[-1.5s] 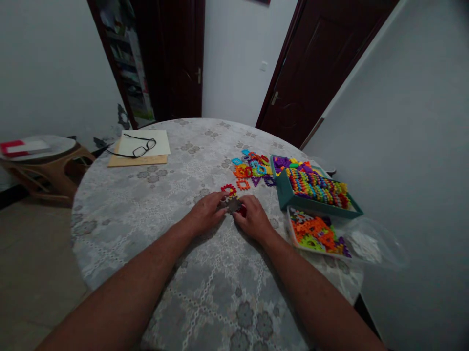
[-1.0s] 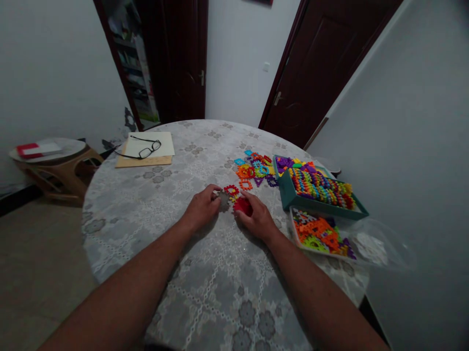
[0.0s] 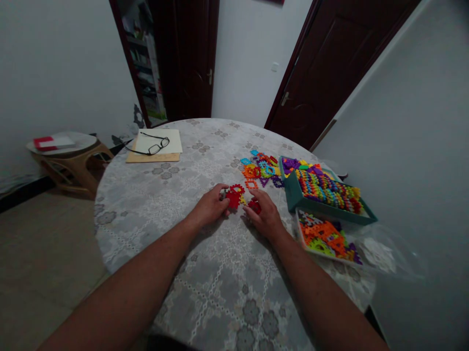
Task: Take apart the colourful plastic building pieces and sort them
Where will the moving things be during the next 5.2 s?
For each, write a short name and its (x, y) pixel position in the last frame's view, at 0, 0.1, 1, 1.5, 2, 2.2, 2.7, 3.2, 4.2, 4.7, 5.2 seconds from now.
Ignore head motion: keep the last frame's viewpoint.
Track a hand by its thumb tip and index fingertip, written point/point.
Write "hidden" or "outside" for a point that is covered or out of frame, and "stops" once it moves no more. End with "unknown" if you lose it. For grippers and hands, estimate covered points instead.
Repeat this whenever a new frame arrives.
grey gear piece: (224, 194) (225, 196) (215, 186) (217, 189) (216, 187) (218, 187) (233, 203) (232, 203) (230, 204) (232, 208) hidden
red round gear piece: (234, 200) (235, 202) (225, 190) (227, 193) (226, 190) (229, 191) (238, 210) (240, 210) (238, 210) (241, 216) (240, 218)
red toothed frame piece: (237, 189) (237, 189) (239, 190) (225, 227) (228, 216) (245, 206) (240, 206) (240, 208) (239, 208) (241, 212) (241, 213)
orange toothed frame piece: (251, 184) (251, 184) (251, 184) (251, 184) (251, 184) (251, 184) (251, 184) (250, 184) (255, 196) (246, 212) (243, 211)
left hand: (232, 202)/(232, 191) (234, 204)/(235, 194) (221, 193)/(222, 188) (222, 196)/(222, 193) (221, 194)/(222, 191) (224, 193)/(225, 192) (233, 208)/(239, 204) (234, 210)/(236, 210) (233, 211)/(238, 211) (234, 215)/(240, 214) (234, 214)/(240, 216)
right hand: (245, 208)/(247, 191) (245, 208)/(246, 190) (243, 204)/(241, 192) (244, 207)/(244, 201) (228, 223)/(227, 223) (250, 203)/(245, 204) (245, 205)/(238, 203) (249, 200)/(248, 188) (257, 201)/(256, 203) (253, 214)/(247, 214) (246, 214)/(242, 211)

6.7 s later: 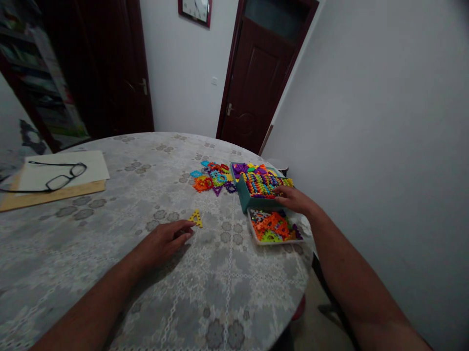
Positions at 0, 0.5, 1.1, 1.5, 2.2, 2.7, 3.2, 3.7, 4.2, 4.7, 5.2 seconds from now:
pile of colourful building pieces: (214, 177) (214, 177) (214, 177) (214, 177) (214, 177) (214, 177) (215, 183) (214, 193) (212, 208) (198, 220) (195, 221)
red square frame piece: hidden hidden hidden hidden hidden hidden hidden hidden (192, 218) (177, 241) (177, 241)
left hand: (191, 235)/(197, 230) (178, 223)/(182, 221) (172, 223)/(174, 222) (172, 223)/(174, 223) (176, 222)/(180, 221) (205, 172)/(200, 160) (227, 166)/(222, 164) (225, 180)/(222, 178) (220, 201)/(218, 196) (195, 193)/(192, 185) (201, 195)/(200, 195)
right hand: (276, 198)/(272, 194) (253, 223)/(243, 219) (192, 235)/(193, 222) (196, 236)/(195, 230) (247, 230)/(243, 229) (195, 254)/(189, 247) (188, 256)/(188, 253) (202, 245)/(196, 241) (218, 223)/(213, 221) (220, 222)/(220, 212) (211, 237)/(205, 227)

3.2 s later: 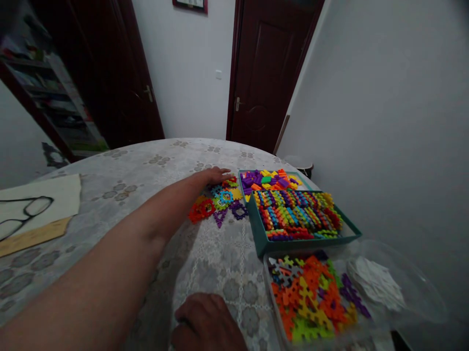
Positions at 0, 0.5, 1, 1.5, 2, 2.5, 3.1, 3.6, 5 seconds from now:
pile of colourful building pieces: (221, 198) (220, 213) (213, 248) (192, 270) (187, 273) (193, 277) (202, 278) (201, 282) (189, 274)
red square frame piece: hidden hidden (177, 280) (144, 345) stops
left hand: (234, 177)/(229, 172) (231, 199)/(228, 193) (223, 236)/(222, 225) (188, 227)/(185, 212) (196, 229)/(198, 224) (223, 224)/(224, 207) (233, 250)/(238, 235) (196, 275)/(201, 264) (164, 348)/(168, 325)
right hand: (175, 342)/(173, 340) (191, 335)/(179, 334) (217, 291)/(207, 289) (223, 282)/(221, 262) (205, 324)/(195, 303) (226, 286)/(217, 275) (225, 294)/(214, 285) (233, 289)/(221, 275) (213, 324)/(209, 317)

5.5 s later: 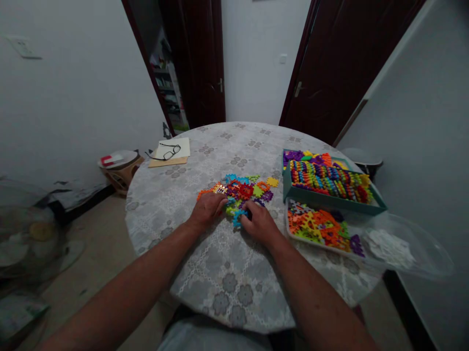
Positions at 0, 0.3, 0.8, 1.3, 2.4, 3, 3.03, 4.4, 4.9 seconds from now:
stack of blue and green square pieces: (239, 216) (236, 216) (236, 212) (232, 210) (232, 216) (228, 210) (229, 209) (328, 172) (340, 189)
left hand: (228, 201)/(227, 203) (230, 209)/(231, 210) (229, 213)/(231, 206) (231, 214)/(233, 208) (205, 201)/(211, 194) (219, 200)/(225, 200) (222, 202)/(228, 202) (219, 204)/(218, 198) (215, 217)/(214, 206)
right hand: (244, 216)/(242, 213) (242, 216)/(240, 214) (246, 215)/(240, 211) (244, 216)/(241, 212) (239, 221)/(238, 215) (237, 216)/(237, 209) (237, 216)/(237, 209) (326, 182)/(327, 173) (343, 197)/(339, 190)

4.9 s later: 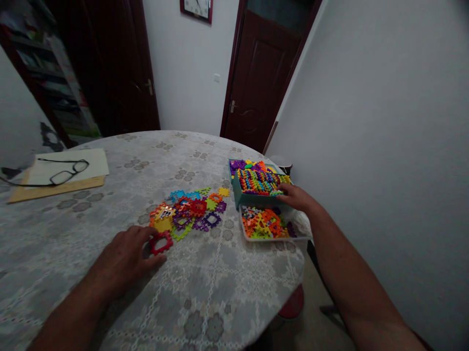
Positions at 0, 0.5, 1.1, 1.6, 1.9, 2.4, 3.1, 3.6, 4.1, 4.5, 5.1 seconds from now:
red square frame piece: (160, 243) (164, 240) (176, 242) (174, 247) (176, 245) (182, 247) (183, 237) (189, 235) (196, 230) (193, 230) (192, 235)
yellow square piece: (163, 224) (163, 224) (164, 227) (164, 230) (166, 224) (164, 226) (181, 239) (188, 234) (194, 232) (192, 232) (192, 238)
left hand: (163, 252)/(160, 238) (163, 249)/(163, 241) (172, 247)/(175, 244) (163, 236)/(166, 228) (163, 237)/(168, 229) (162, 236)/(162, 235) (186, 246)/(191, 234) (176, 245)/(185, 226) (183, 235)/(183, 232) (172, 228)/(178, 230) (171, 229)/(176, 228)
right hand: (279, 197)/(276, 192) (279, 197)/(277, 194) (191, 241)/(184, 233) (180, 250)/(176, 246) (177, 252)/(175, 240) (187, 249)/(180, 239) (186, 246)/(182, 229) (193, 239)/(191, 237) (200, 233)/(196, 231) (198, 232)/(193, 224) (198, 237)/(192, 234)

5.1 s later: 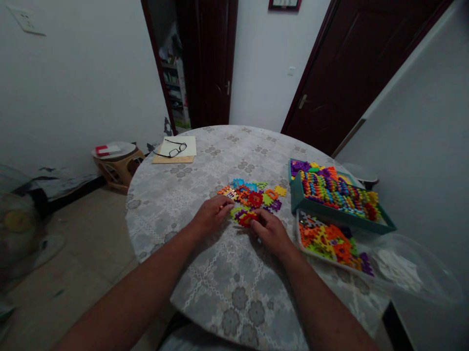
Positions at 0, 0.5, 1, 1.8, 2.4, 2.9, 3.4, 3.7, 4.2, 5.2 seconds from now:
red square frame piece: (247, 218) (247, 223) (245, 223) (247, 221) (245, 225) (244, 226) (360, 194) (380, 212) (376, 213) hidden
yellow window grid piece: (231, 195) (232, 195) (236, 210) (243, 213) (242, 219) (245, 219) (360, 186) hidden hidden hidden
left hand: (233, 207)/(235, 207) (230, 202)/(231, 197) (233, 213)/(236, 211) (237, 216)/(242, 216) (240, 228)/(247, 222) (242, 224)/(247, 217) (236, 212)/(237, 210) (235, 209)/(235, 208) (234, 208)/(234, 208) (233, 222)/(233, 203)
right hand: (252, 222)/(247, 217) (251, 223)/(247, 218) (251, 225)/(245, 220) (253, 223)/(246, 214) (250, 232)/(244, 209) (245, 229)/(245, 220) (356, 200)/(357, 191) (381, 214)/(378, 207) (382, 220)/(372, 210) (257, 220)/(264, 215)

